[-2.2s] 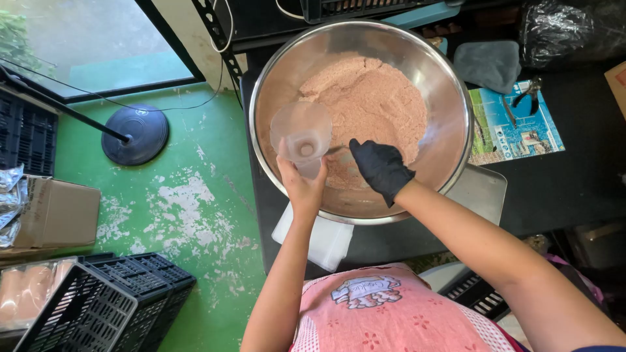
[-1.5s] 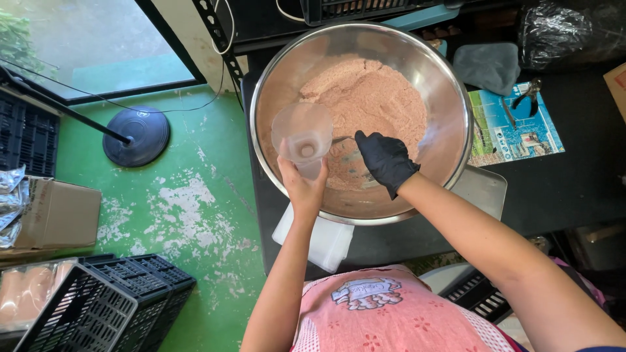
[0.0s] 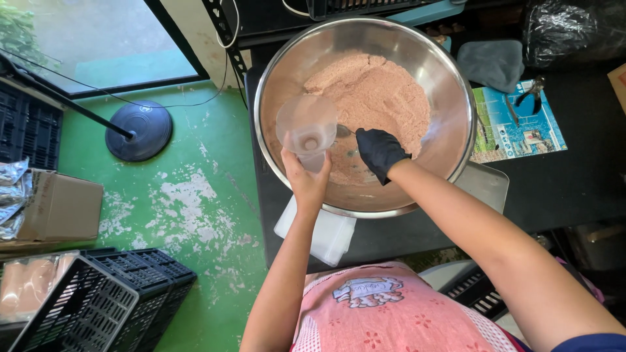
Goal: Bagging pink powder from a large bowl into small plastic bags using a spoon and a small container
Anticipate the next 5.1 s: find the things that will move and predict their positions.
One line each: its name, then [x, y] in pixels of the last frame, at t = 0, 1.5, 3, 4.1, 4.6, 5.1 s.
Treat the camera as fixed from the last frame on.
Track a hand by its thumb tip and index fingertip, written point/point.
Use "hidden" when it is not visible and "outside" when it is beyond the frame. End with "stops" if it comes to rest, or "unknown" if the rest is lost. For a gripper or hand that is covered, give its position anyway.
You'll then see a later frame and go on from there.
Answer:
metal spoon: [352, 133] [347, 120] [376, 112] [373, 149] [397, 106] [410, 86]
translucent plastic funnel: [307, 126] [290, 132] [347, 133] [307, 128] [340, 128] [330, 132]
small clear plastic bag: [313, 161] [303, 160] [342, 155] [310, 158] [334, 154] [328, 163]
left hand: [329, 153]/[288, 132] [320, 152]/[274, 138] [355, 160]/[322, 127] [326, 160]/[289, 130] [347, 164]/[316, 130] [341, 168]/[317, 140]
right hand: [357, 134]/[363, 142] [355, 130]/[347, 118] [407, 118]/[398, 97] [387, 165]/[382, 147] [429, 112]/[413, 101] [427, 108]/[412, 87]

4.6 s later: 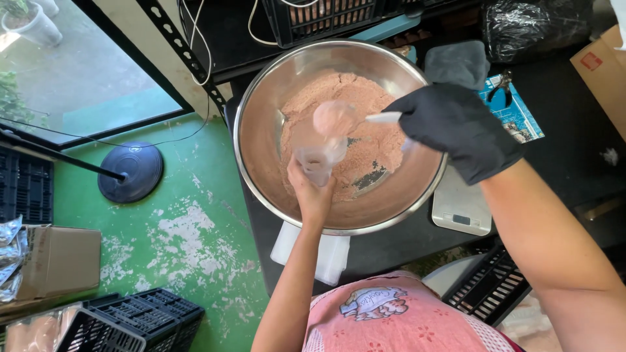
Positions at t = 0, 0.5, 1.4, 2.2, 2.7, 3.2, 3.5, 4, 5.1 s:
metal spoon: [368, 118] [376, 99] [372, 143] [380, 123] [362, 145] [368, 155] [376, 144] [525, 119] outside
translucent plastic funnel: [319, 145] [309, 150] [297, 153] [325, 150] [328, 155] [342, 154] [348, 148] [438, 126] [528, 145]
small clear plastic bag: [317, 171] [313, 181] [301, 183] [324, 182] [326, 182] [334, 183] [339, 177] [410, 180] [490, 183]
left hand: [331, 179]/[296, 150] [325, 184]/[298, 160] [319, 180]/[284, 155] [336, 185]/[307, 157] [337, 188]/[305, 156] [349, 188]/[316, 150] [358, 183]/[334, 140] [431, 171]/[433, 143] [533, 179]/[522, 115]
right hand: [398, 120]/[382, 112] [395, 118]/[378, 99] [388, 153]/[385, 139] [420, 130]/[408, 120] [397, 149]/[391, 133] [405, 141]/[396, 126] [417, 141]/[405, 130] [614, 153]/[607, 116] outside

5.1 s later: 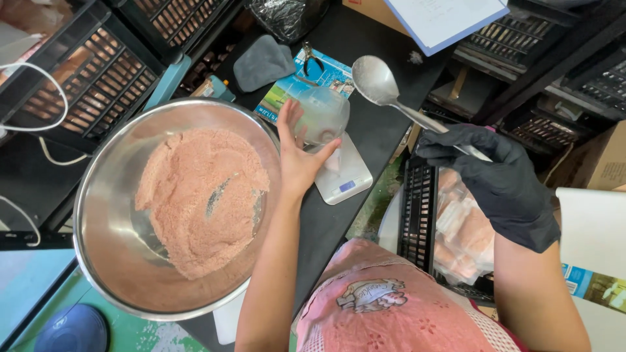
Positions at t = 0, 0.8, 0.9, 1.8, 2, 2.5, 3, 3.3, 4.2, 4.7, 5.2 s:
metal spoon: [411, 113] [253, 211] [253, 213] [237, 178] stops
translucent plastic funnel: [320, 115] [208, 241] [218, 237] [224, 218] stops
small clear plastic bag: [331, 154] [330, 149] [330, 149] [303, 224] [284, 246] [242, 277] [247, 274] [304, 237] [488, 235] hidden hidden
left hand: [338, 141]/[291, 100] [231, 248]/[184, 232] [237, 248]/[193, 224] [292, 208]/[301, 211] [274, 225]/[283, 235] [227, 254]/[242, 271] [225, 243]/[241, 263] [293, 201]/[301, 223] [349, 202]/[351, 186] [298, 286]/[276, 284] [265, 302]/[269, 299]
right hand: [457, 163]/[439, 137] [262, 203]/[261, 204] [270, 199]/[273, 199] [277, 218]/[258, 175] [245, 221]/[250, 225] [219, 245]/[240, 247] [262, 226]/[274, 223] [333, 211]/[349, 213] [365, 204]/[360, 192] [234, 278]/[249, 291] [222, 278]/[236, 289]

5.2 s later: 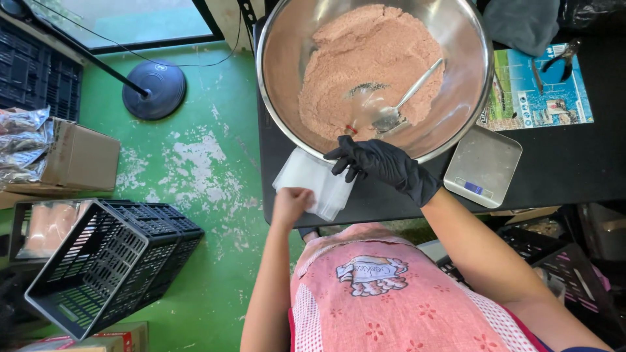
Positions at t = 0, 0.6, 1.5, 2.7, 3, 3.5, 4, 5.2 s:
metal spoon: [408, 96] [408, 96] [408, 96] [408, 96] [408, 96] [408, 96] [408, 96] [384, 71]
translucent plastic funnel: [363, 108] [363, 108] [363, 108] [363, 108] [365, 108] [368, 108] [360, 93] [315, 90]
small clear plastic bag: [313, 184] [337, 102] [405, 89] [388, 86] [347, 102] [329, 95] [354, 97] [321, 88]
left hand: [310, 192]/[313, 194] [340, 132]/[343, 133] [425, 106]/[418, 103] [327, 79]/[334, 87] [378, 151]/[389, 91] [345, 118]/[317, 77] [377, 120]/[339, 68] [348, 109]/[298, 74]
right hand: [340, 139]/[329, 159] [344, 122]/[342, 140] [427, 108]/[420, 110] [416, 98]/[407, 100] [381, 96]/[374, 94] [374, 101]/[375, 102] [403, 62]/[401, 47] [388, 80]/[390, 82]

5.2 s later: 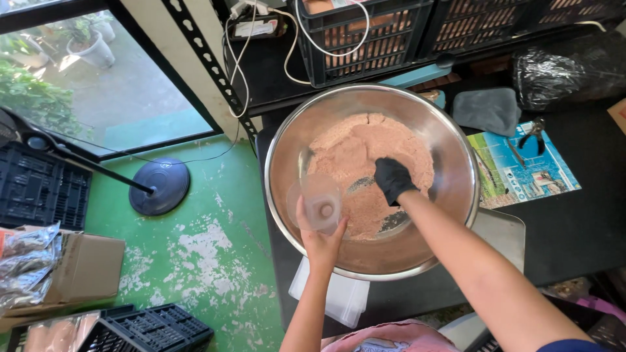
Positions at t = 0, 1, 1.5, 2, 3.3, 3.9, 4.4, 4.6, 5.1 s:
metal spoon: [372, 160] [418, 202] [401, 159] [371, 202] [390, 182] [398, 165] [374, 196] [403, 175] [470, 210]
translucent plastic funnel: [315, 202] [371, 200] [356, 201] [338, 211] [362, 189] [325, 189] [312, 194] [325, 196] [403, 194]
small clear plastic bag: [324, 217] [368, 228] [356, 232] [341, 235] [361, 218] [327, 213] [316, 218] [327, 219] [400, 225]
left hand: [349, 219]/[298, 195] [378, 230]/[345, 192] [366, 231]/[334, 192] [352, 237]/[319, 202] [368, 217]/[341, 176] [342, 215]/[310, 176] [332, 221]/[301, 186] [341, 221]/[312, 186] [405, 224]/[393, 182]
right hand: [378, 170]/[379, 171] [428, 186]/[439, 185] [466, 215]/[468, 213] [379, 208]/[380, 205] [433, 199]/[441, 196] [412, 160]/[411, 168] [391, 200]/[391, 191] [427, 173]/[427, 169] [479, 196]/[483, 184]

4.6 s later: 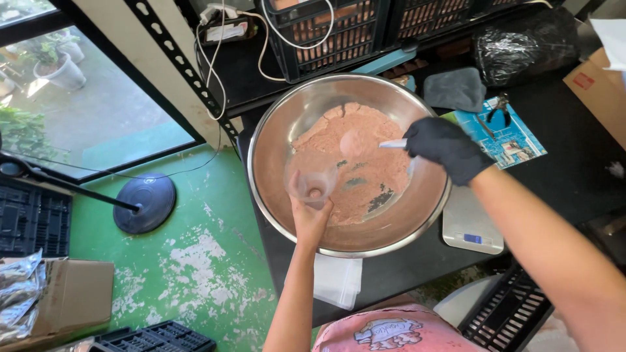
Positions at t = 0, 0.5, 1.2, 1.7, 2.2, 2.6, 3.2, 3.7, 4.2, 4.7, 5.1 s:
metal spoon: [381, 145] [423, 156] [579, 201] [437, 166] [474, 135] outside [569, 212] [523, 233] [567, 250] [544, 220] [411, 200]
translucent plastic funnel: [311, 178] [379, 164] [506, 185] [523, 184] [395, 169] [361, 193] stops
small clear plastic bag: [315, 197] [383, 190] [514, 209] [507, 225] [513, 211] [513, 211] [523, 218] [536, 230] [540, 232] [498, 197] [503, 200]
left hand: [329, 202]/[298, 170] [390, 194]/[375, 156] [510, 215]/[504, 175] [499, 216]/[491, 168] [402, 195]/[395, 191] [480, 197]/[462, 199] [500, 200]/[494, 201] [507, 215]/[500, 214] [508, 216]/[502, 217] [467, 177]/[464, 177] [336, 209]/[334, 199]
right hand: [406, 147]/[406, 143] [454, 157]/[457, 147] outside [527, 161]/[539, 170] [510, 174]/[493, 162] outside [601, 186]/[592, 201] [545, 222]/[535, 226] [615, 244]/[596, 244] [624, 230]/[612, 233] [418, 204]/[415, 204]

